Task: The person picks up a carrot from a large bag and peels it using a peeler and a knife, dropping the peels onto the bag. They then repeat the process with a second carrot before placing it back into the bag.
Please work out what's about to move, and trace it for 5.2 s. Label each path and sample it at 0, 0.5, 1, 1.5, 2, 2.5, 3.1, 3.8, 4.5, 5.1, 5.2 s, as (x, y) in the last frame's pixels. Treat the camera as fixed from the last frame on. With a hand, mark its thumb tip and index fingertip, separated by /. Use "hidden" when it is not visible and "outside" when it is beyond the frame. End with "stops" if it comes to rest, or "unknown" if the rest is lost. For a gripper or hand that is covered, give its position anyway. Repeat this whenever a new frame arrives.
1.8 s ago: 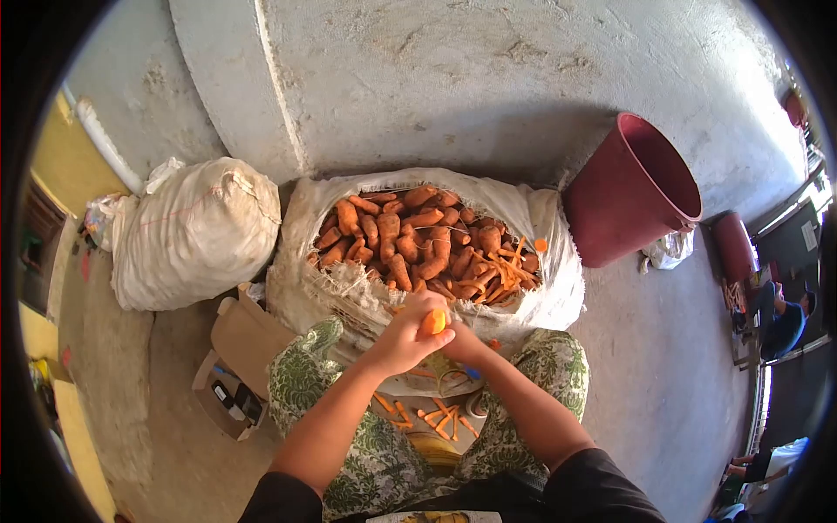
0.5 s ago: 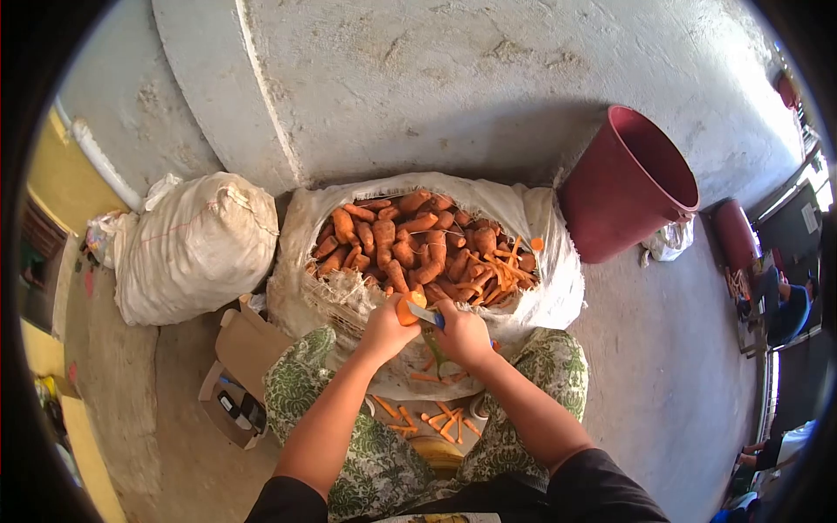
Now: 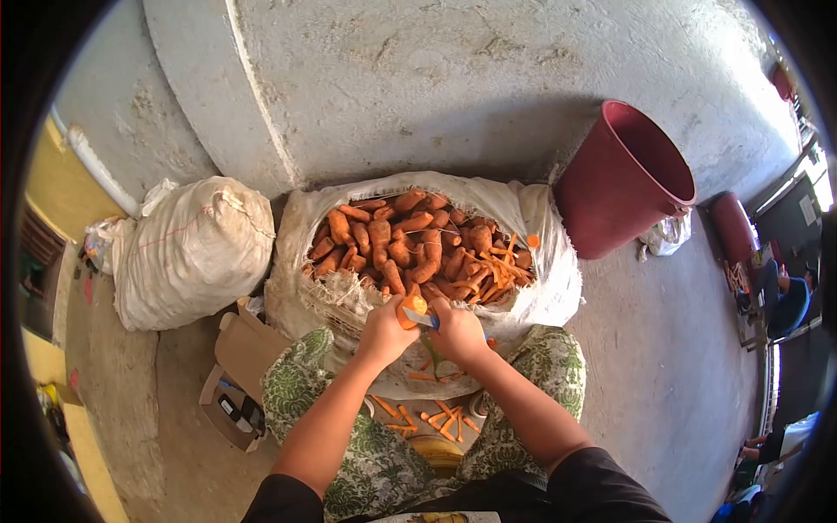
peeled orange carrot: (411, 311) (413, 316) (413, 315) (413, 315) (415, 317) (559, 196) hidden hidden hidden hidden hidden
thick orange carrot: hidden hidden hidden hidden hidden hidden hidden (446, 283) (454, 270) (428, 328) (442, 329)
blue-handled knife: (430, 322) (434, 321) (435, 317) (436, 312) (454, 307) (589, 222) (511, 279) (503, 263) (526, 260) (481, 281) (488, 275)
green peeler with grater: (434, 356) (436, 358) (437, 356) (438, 352) (448, 326) (576, 213) (494, 297) (493, 284) (505, 270) (454, 301) (457, 291)
left hand: (417, 323)/(410, 304) (418, 326)/(412, 308) (416, 325)/(409, 306) (426, 336)/(422, 326) (418, 331)/(410, 307) (409, 336)/(395, 331) (403, 301)/(394, 311) (432, 283)/(431, 281) (454, 261)/(438, 264) (423, 303)/(444, 311) (433, 299)/(453, 308)
right hand: (434, 327)/(437, 310) (432, 327)/(435, 310) (434, 323)/(438, 310) (434, 315)/(441, 307) (443, 293)/(433, 304) (588, 194)/(579, 196) (500, 262)/(501, 272) (493, 260)/(498, 263) (517, 245)/(515, 252) (475, 265)/(470, 277) (479, 258)/(474, 268)

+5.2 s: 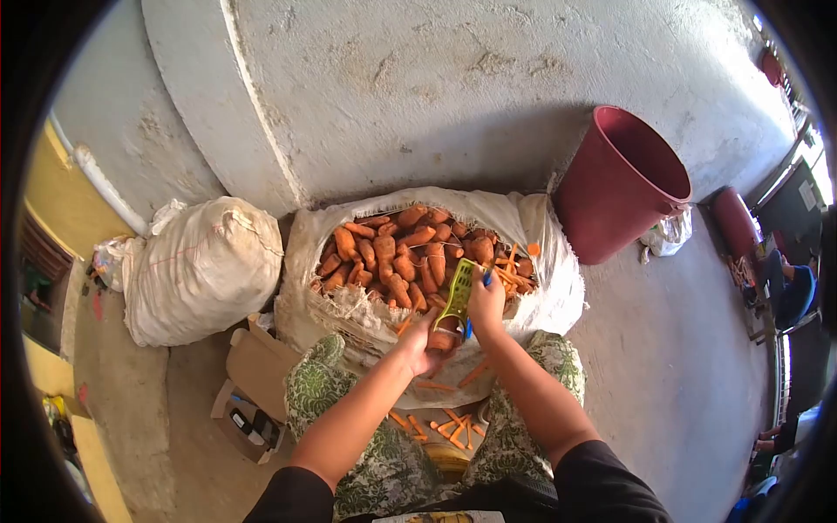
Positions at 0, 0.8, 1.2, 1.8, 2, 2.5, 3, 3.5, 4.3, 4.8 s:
blue-handled knife: (485, 282) (488, 280) (493, 280) (479, 282) (524, 251) (524, 253) (524, 254) (482, 286) (505, 265) (492, 270)
green peeler with grater: (456, 298) (460, 298) (461, 296) (452, 301) (494, 260) (493, 261) (494, 261) (450, 304) (474, 275) (462, 284)
left hand: (434, 307)/(453, 315) (442, 296)/(462, 304) (437, 293)/(458, 304) (437, 293)/(460, 306) (451, 305)/(470, 319) (448, 300)/(468, 317) (446, 300)/(466, 317) (433, 293)/(454, 304) (441, 296)/(460, 314) (440, 297)/(458, 308)
right hand: (476, 266)/(472, 276) (480, 264)/(482, 275) (478, 267)/(478, 275) (471, 267)/(474, 277) (515, 235)/(512, 249) (520, 234)/(515, 249) (518, 236)/(510, 248) (469, 270)/(470, 276) (498, 248)/(495, 261) (483, 253)/(484, 260)

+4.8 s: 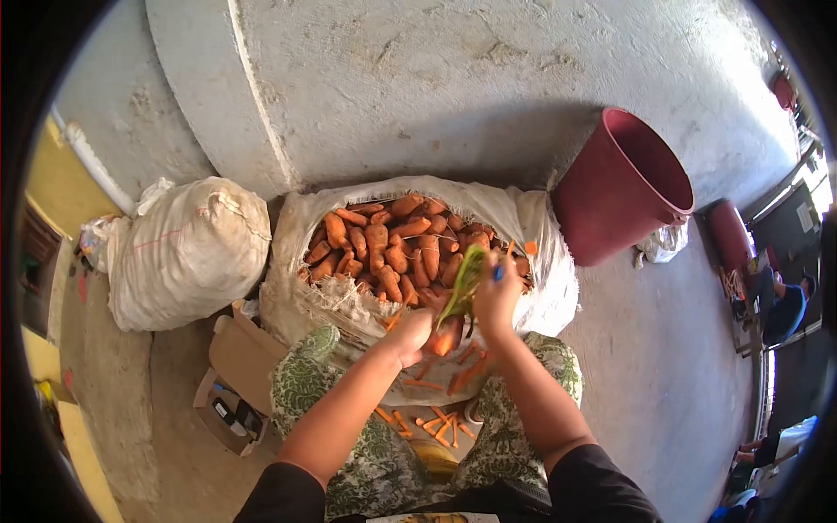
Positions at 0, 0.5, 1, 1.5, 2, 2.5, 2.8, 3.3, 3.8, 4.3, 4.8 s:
thick orange carrot: (447, 335) (449, 338) (449, 335) (444, 334) (442, 333) (425, 298) (423, 299) (453, 338) (429, 304) (435, 302) (422, 293)
blue-handled knife: (497, 273) (515, 268) (501, 277) (493, 287) (524, 268) (469, 303) (447, 309) (465, 290) (471, 349) (464, 328) (445, 304)
green peeler with grater: (464, 286) (480, 279) (467, 289) (454, 304) (488, 278) (470, 331) (449, 338) (451, 300) (444, 344) stops
left hand: (439, 298)/(458, 311) (448, 306)/(464, 321) (449, 300)/(466, 316) (436, 296)/(459, 305) (440, 300)/(458, 316) (439, 311)/(426, 287) (430, 313)/(422, 290) (455, 351)/(456, 325) (438, 317)/(433, 288) (439, 317)/(432, 288) (435, 307)/(423, 286)
right hand: (489, 255)/(489, 261) (509, 249)/(505, 260) (496, 257)/(494, 266) (479, 270)/(479, 284) (515, 250)/(506, 263) (472, 307)/(477, 302) (453, 316)/(457, 304) (456, 291)/(462, 293) (434, 310)/(437, 309) (448, 298)/(445, 294) (447, 310)/(455, 300)

